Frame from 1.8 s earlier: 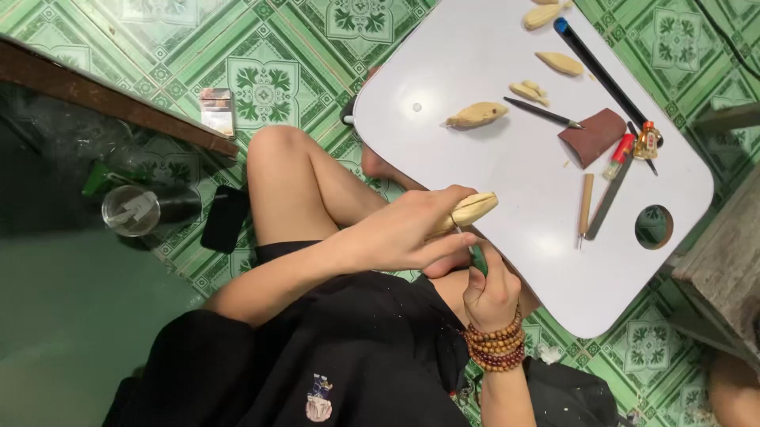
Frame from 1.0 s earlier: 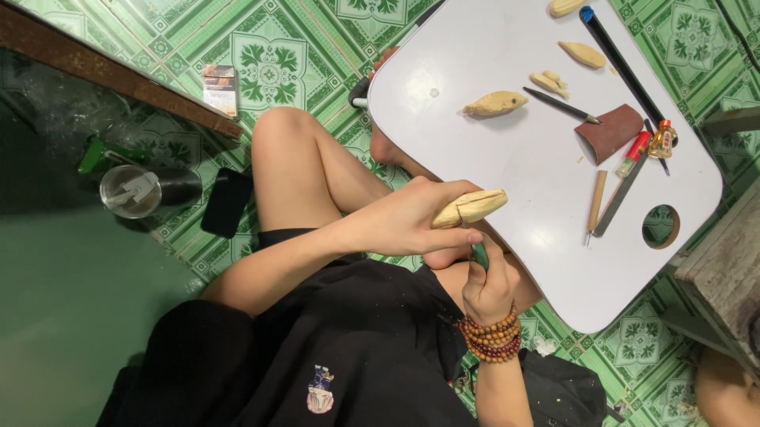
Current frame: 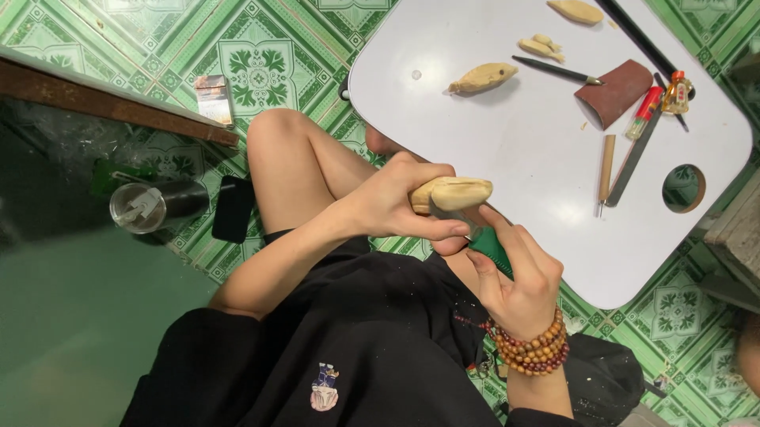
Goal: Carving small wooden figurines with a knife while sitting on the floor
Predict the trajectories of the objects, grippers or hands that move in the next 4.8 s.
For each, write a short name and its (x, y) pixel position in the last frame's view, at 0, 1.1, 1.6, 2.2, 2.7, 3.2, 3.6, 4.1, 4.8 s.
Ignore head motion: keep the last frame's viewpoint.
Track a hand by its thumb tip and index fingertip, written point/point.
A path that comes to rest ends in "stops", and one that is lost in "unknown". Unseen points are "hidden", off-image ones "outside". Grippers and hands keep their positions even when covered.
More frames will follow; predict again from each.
pale split wooden carving blank: (451, 193) (474, 179) (514, 163) (505, 182) (504, 180) (508, 180) stops
green-handled utility knife: (484, 243) (492, 232) (529, 231) (518, 230) (513, 228) (517, 228) stops
left hand: (465, 238)/(445, 210) (485, 216)/(449, 183) (507, 201)/(504, 154) (505, 195)/(493, 168) (506, 195)/(489, 172) (505, 194)/(492, 173) (507, 193)/(496, 170) stops
right hand: (465, 245)/(479, 206) (477, 233)/(490, 189) (515, 234)/(536, 202) (506, 243)/(528, 212) (502, 239)/(506, 246) (501, 242)/(511, 251) (498, 245)/(509, 251) (499, 244)/(511, 249) (505, 240)/(517, 254)

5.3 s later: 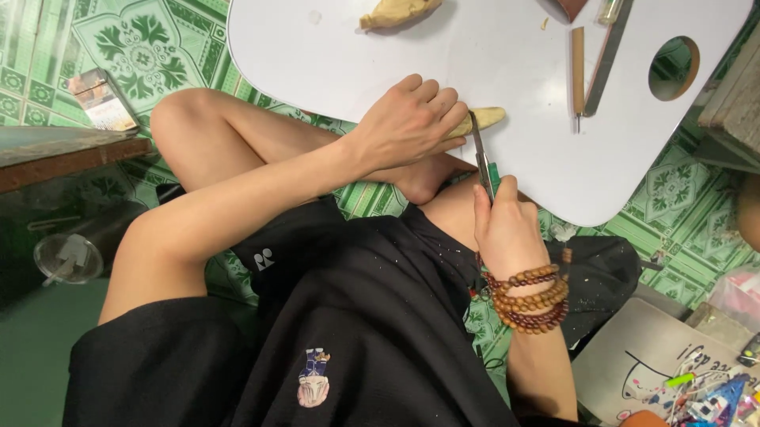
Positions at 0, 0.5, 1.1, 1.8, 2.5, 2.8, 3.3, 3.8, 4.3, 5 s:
pale split wooden carving blank: (465, 122) (464, 122) (467, 117) (469, 138) (473, 134) (474, 157) (469, 172) (362, 134) (283, 158) (297, 157)
green-handled utility knife: (488, 173) (487, 171) (488, 168) (489, 193) (515, 198) (546, 131) (553, 118) stops
left hand: (468, 139)/(442, 115) (466, 138)/(440, 116) (470, 137)/(441, 115) (459, 143)/(444, 131) (464, 154)/(447, 157) (460, 185)/(479, 157) (459, 193)/(464, 150) (358, 135)/(384, 120) (264, 151)/(294, 148) (278, 148)/(306, 152)
right hand: (477, 187)/(496, 200) (475, 185)/(493, 199) (473, 182)/(488, 197) (476, 211)/(490, 205) (510, 211)/(501, 194) (529, 154)/(568, 124) (456, 174)/(439, 152) (333, 135)/(351, 151) (263, 171)/(281, 176) (276, 177)/(284, 180)

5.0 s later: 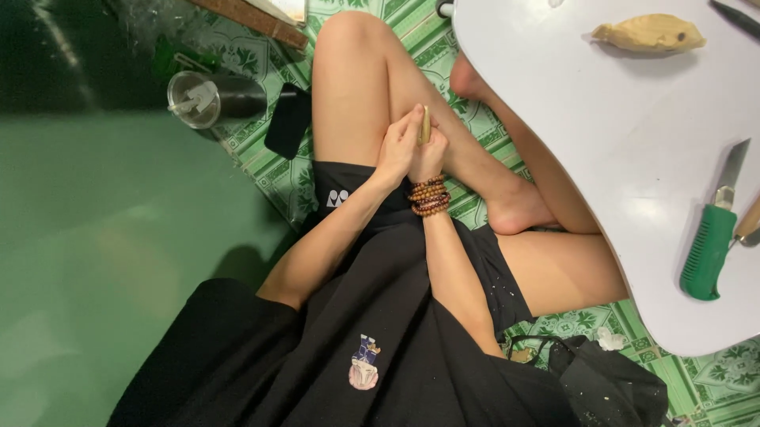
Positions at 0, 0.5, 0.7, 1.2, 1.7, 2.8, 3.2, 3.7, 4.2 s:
pale split wooden carving blank: (425, 126) (433, 122) (453, 149) (522, 205) (541, 206) (497, 220) (453, 288) (475, 302) (493, 278)
left hand: (420, 107)/(438, 125) (414, 101)/(439, 110) (436, 128)/(461, 130) (557, 247)/(572, 194) (558, 224)/(583, 197) (513, 233)/(500, 207) (465, 293)/(431, 285) (482, 326)/(482, 299) (501, 284)/(508, 272)
right hand: (393, 133)/(398, 140) (411, 128)/(413, 129) (419, 148)/(425, 155) (479, 202)/(493, 203) (471, 188)/(492, 180) (467, 219)/(482, 219) (451, 280)/(461, 267) (443, 291)/(455, 294) (463, 266)/(469, 272)

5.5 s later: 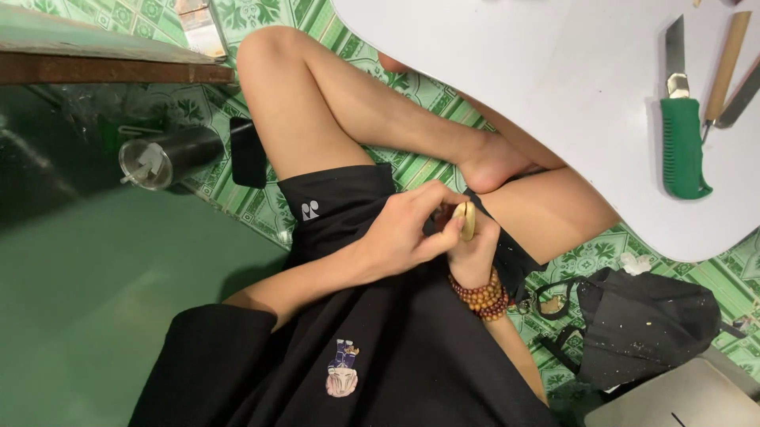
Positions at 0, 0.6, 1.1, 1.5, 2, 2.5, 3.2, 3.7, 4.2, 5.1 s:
pale split wooden carving blank: (467, 221) (447, 184) (438, 192) (469, 199) (610, 71) (573, 71) (594, 78) (494, 112) (491, 122) (503, 173)
green-handled utility knife: (680, 116) (680, 116) (680, 116) (680, 116) (680, 116) (680, 116) (680, 116) (680, 116) (676, 130) (540, 210)
left hand: (462, 219)/(466, 204) (442, 179)/(444, 167) (438, 186)/(442, 177) (471, 202)/(462, 195) (632, 69)/(637, 35) (598, 74)/(621, 16) (468, 91)/(461, 129) (510, 136)/(519, 92) (492, 143)/(513, 90) (499, 215)/(509, 144)
right hand: (450, 213)/(460, 235) (424, 186)/(433, 200) (418, 192)/(431, 203) (447, 183)/(459, 206) (562, 52)/(577, 74) (543, 53)/(565, 63) (566, 82)/(602, 38) (517, 172)/(611, 111) (670, 162)/(700, 132) (562, 237)/(561, 193)

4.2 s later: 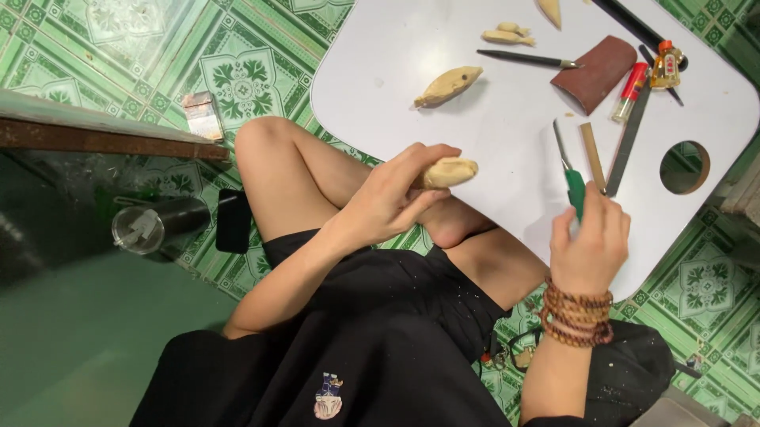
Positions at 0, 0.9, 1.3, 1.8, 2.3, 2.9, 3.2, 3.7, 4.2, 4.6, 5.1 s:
pale split wooden carving blank: (442, 174) (454, 208) (458, 216) (456, 199) (358, 125) (205, 27) (248, 25) outside outside (219, 3) (315, 128)
green-handled utility knife: (575, 184) (490, 244) (473, 248) (463, 233) (389, 179) (258, 76) (278, 61) (272, 44) (270, 40) (258, 50) (358, 176)
left hand: (444, 189)/(454, 153) (454, 238)/(456, 188) (471, 281)/(438, 208) (481, 260)/(418, 205) (384, 167)/(347, 144) (239, 139)/(214, 124) (262, 143)/(240, 132) (264, 139)/(254, 129) (268, 135)/(255, 130) (238, 137)/(239, 124) (268, 121)/(302, 127)
right hand: (577, 207)/(590, 184) (509, 264)/(503, 231) (487, 270)/(483, 231) (470, 255)/(450, 255) (399, 191)/(387, 193) (254, 87)/(257, 62) (275, 69)/(285, 56) (270, 58)/(278, 58) (267, 51)/(274, 51) (250, 73)/(257, 84) (356, 201)/(334, 197)

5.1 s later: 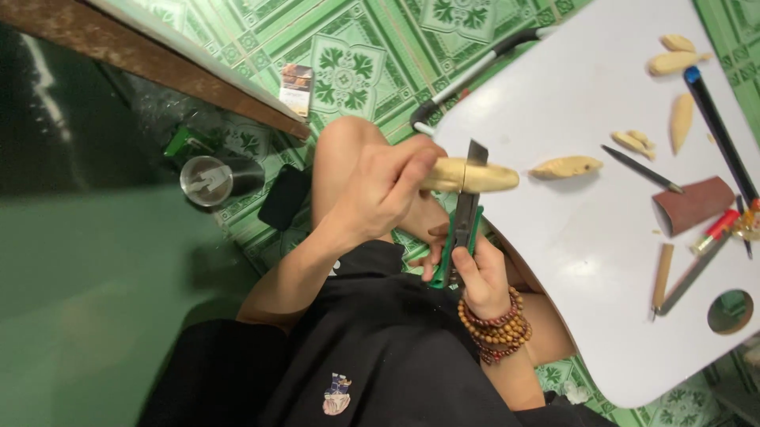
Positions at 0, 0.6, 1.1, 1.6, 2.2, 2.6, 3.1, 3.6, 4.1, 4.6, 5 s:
pale split wooden carving blank: (465, 176) (559, 268) (480, 175) outside outside outside (393, 80) (563, 259) (586, 296) (596, 304) (581, 300)
green-handled utility knife: (463, 222) (518, 286) (474, 227) (391, 41) (394, 23) (389, 35) (412, 141) (523, 285) (544, 311) (551, 318) (551, 322)
left hand: (428, 154)/(448, 167) (540, 237)/(517, 259) (440, 150)/(474, 148) (349, 151)/(335, 133) (357, 140)/(341, 124) (357, 143)/(341, 125) (301, 104)/(330, 76) (530, 235)/(543, 229) (578, 272)/(561, 271) (594, 280)/(548, 284) (571, 276)/(553, 281)
right hand: (456, 246)/(429, 231) (510, 308)/(494, 284) (457, 256)/(451, 237) (385, 55)/(394, 50) (392, 42)/(394, 43) (382, 46)/(391, 54) (409, 172)/(392, 157) (515, 306)/(491, 272) (540, 326)/(515, 314) (548, 337)/(522, 324) (547, 337)/(520, 324)

